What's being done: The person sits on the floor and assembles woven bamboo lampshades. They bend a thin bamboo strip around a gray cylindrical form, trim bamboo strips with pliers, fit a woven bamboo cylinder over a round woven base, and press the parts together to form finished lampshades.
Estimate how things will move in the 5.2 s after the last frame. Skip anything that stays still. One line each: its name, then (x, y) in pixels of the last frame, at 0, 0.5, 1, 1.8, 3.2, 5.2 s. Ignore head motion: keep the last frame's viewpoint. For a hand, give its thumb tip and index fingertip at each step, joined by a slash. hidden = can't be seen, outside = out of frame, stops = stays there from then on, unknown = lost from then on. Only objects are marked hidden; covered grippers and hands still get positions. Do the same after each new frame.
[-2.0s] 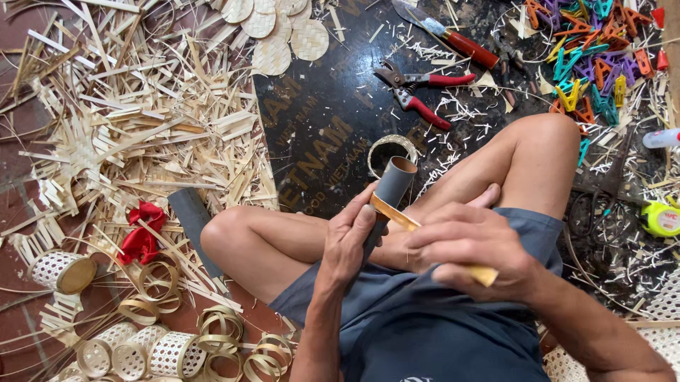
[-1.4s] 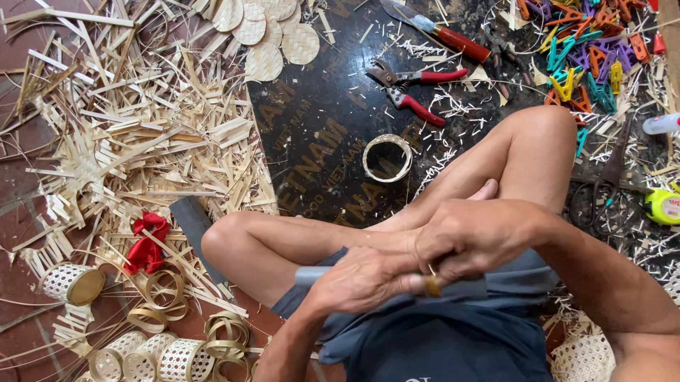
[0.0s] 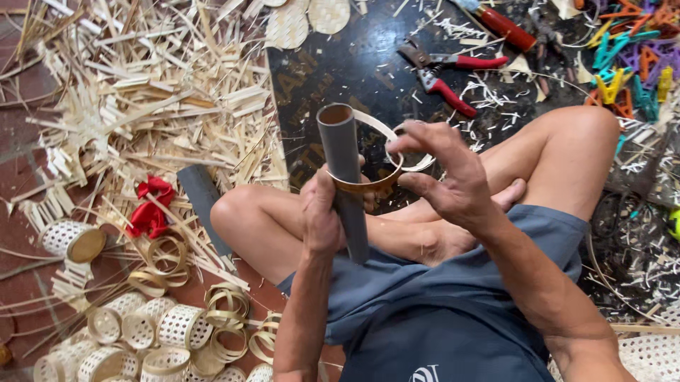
narrow gray pipe: (345, 183) (286, 141) (310, 140) (264, 152) hidden (263, 152)
curved bamboo strip: (377, 183) (360, 140) (393, 47) outside stops
long bamboo strip: hidden hidden hidden hidden (644, 237) (262, 91)
left hand: (323, 172)/(360, 163) (256, 134)/(285, 120) (314, 145)/(302, 136) (435, 199)/(471, 260) (310, 122)/(308, 109) (226, 75)/(237, 76)
right hand: (395, 174)/(404, 123) (384, 167)/(369, 160) (423, 32)/(416, 20) outside (543, 246)/(545, 234) (287, 116)/(298, 109)

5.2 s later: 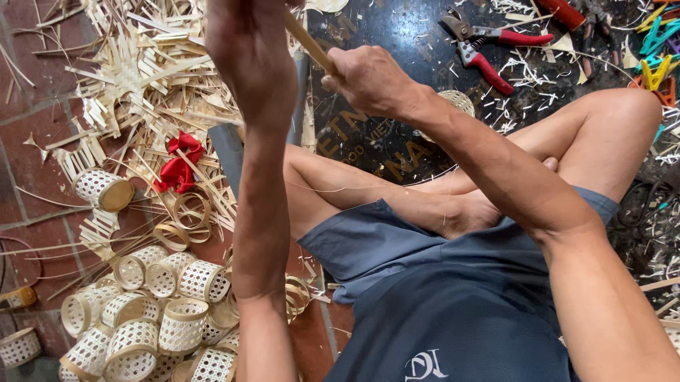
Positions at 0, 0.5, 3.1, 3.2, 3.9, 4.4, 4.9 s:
long bamboo strip: (308, 45) (184, 42) (240, 88) (249, 111) (226, 36) (215, 30) (193, 13)
short bamboo strip: hidden hidden hidden outside outside (312, 121) (263, 64)
left hand: (280, 4)/(291, 8) (271, 74)/(268, 58) (202, 59)/(236, 63) (195, 66)/(230, 74) (222, 38)/(250, 40) (232, 58)/(262, 52) (265, 81)/(287, 72)
right hand: (324, 84)/(338, 77) (315, 118)/(318, 112) unknown

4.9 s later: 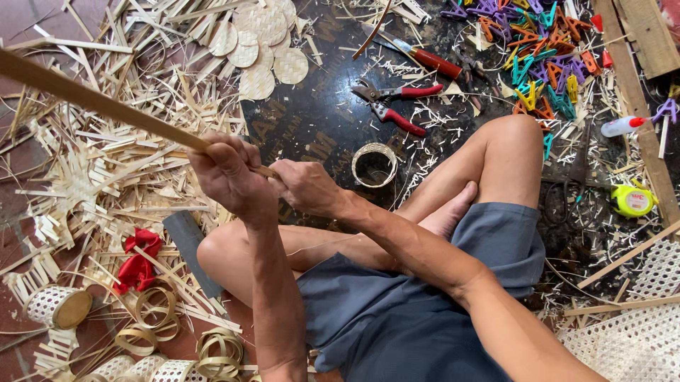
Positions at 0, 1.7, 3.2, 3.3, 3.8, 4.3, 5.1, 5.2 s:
long bamboo strip: (138, 119) (278, 167) (394, 105) (393, 108) (347, 128) (348, 129) (287, 130) (287, 130)
short bamboo strip: (207, 146) (294, 169) (323, 141) (321, 143) (333, 138) (347, 138) (286, 172) (293, 175)
red-handled pliers: (391, 103) (391, 103) (412, 134) (412, 134) (418, 123) stops
left hand: (207, 159)/(227, 149) (230, 86)/(239, 91) (383, 116)/(389, 106) (385, 117)/(393, 107) (369, 128)/(374, 117) (348, 141)/(355, 137) (276, 136)/(288, 134) (282, 138)/(293, 137)
right hand: (273, 185)/(277, 176) (300, 188)/(310, 196) (399, 160)/(409, 130) (399, 159)/(407, 131) (399, 143)/(414, 138) (357, 130)/(353, 127) outside (473, 1)/outside

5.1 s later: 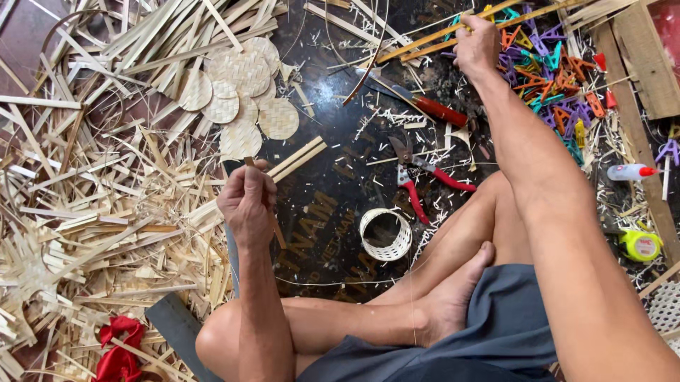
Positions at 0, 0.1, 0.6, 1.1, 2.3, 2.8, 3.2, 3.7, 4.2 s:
short bamboo strip: (266, 207) (273, 209) (284, 203) (280, 209) (263, 117) (315, 78) (275, 121) (296, 117) (288, 99)
pair of golden bamboo strips: (467, 32) (468, 29) (481, 49) (476, 39) (251, 83) (327, 83) (253, 92) (285, 94) (276, 68)
left hand: (251, 170)/(263, 166) (257, 171)/(269, 168) (267, 158)/(281, 155) (266, 167)/(279, 164) (283, 138)/(267, 118) (316, 152)/(307, 135) (304, 150)/(291, 130) (308, 139)/(303, 129) (303, 122)/(300, 112)
right hand: (455, 11)/(450, 3) (448, 12)/(449, 8) (470, 48)/(478, 46) (473, 27)/(482, 25) (303, 155)/(296, 148) (303, 168)/(301, 162) (299, 168)/(300, 163) (296, 156)/(307, 154) (279, 150)/(282, 146)

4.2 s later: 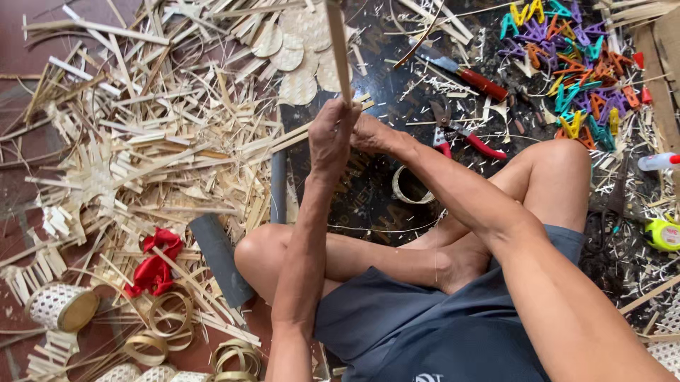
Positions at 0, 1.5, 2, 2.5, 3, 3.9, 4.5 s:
short bamboo strip: (344, 85) (175, 234) (201, 235) (209, 241) hidden hidden hidden
pair of golden bamboo strips: (339, 55) (215, 153) (246, 152) (244, 168) (191, 188) (289, 148) hidden
red-handled pliers: (455, 134) (377, 96) (247, 173) (242, 182) (296, 134) (566, 94) (531, 110)
left hand: (357, 104)/(355, 96) (208, 162)/(207, 161) (233, 170)/(232, 168) (238, 172)/(238, 174) (201, 175)/(203, 172) (334, 111)/(329, 111) outside
right hand: (326, 133)/(328, 130) (395, 107)/(392, 96) (285, 181)/(270, 172) (267, 193)/(264, 175) (325, 136)/(314, 112) (532, 111)/(566, 95) (484, 124)/(500, 102)

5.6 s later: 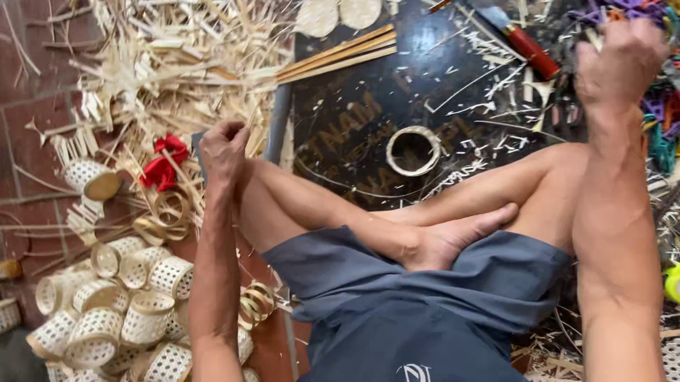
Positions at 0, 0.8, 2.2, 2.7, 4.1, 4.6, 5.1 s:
narrow gray pipe: (278, 122) (250, 90) (405, 203) (396, 218) (389, 211) (402, 235) (394, 291)
pair of golden bamboo strips: (335, 51) (351, 43) (510, 244) (489, 309) (412, 266) (434, 260) (385, 306)
left hand: (254, 122)/(250, 116) (260, 102)/(251, 94) (387, 209)/(418, 217) (374, 217)/(412, 224) (392, 227)/(376, 193) (377, 243)/(405, 238) (394, 279)/(408, 337)
right hand: (572, 53)/(589, 33) (363, 41)/(369, 45) (492, 231)/(482, 229) (573, 363)/(552, 317) (431, 288)/(438, 271) (495, 273)/(493, 277) (429, 286)/(426, 278)

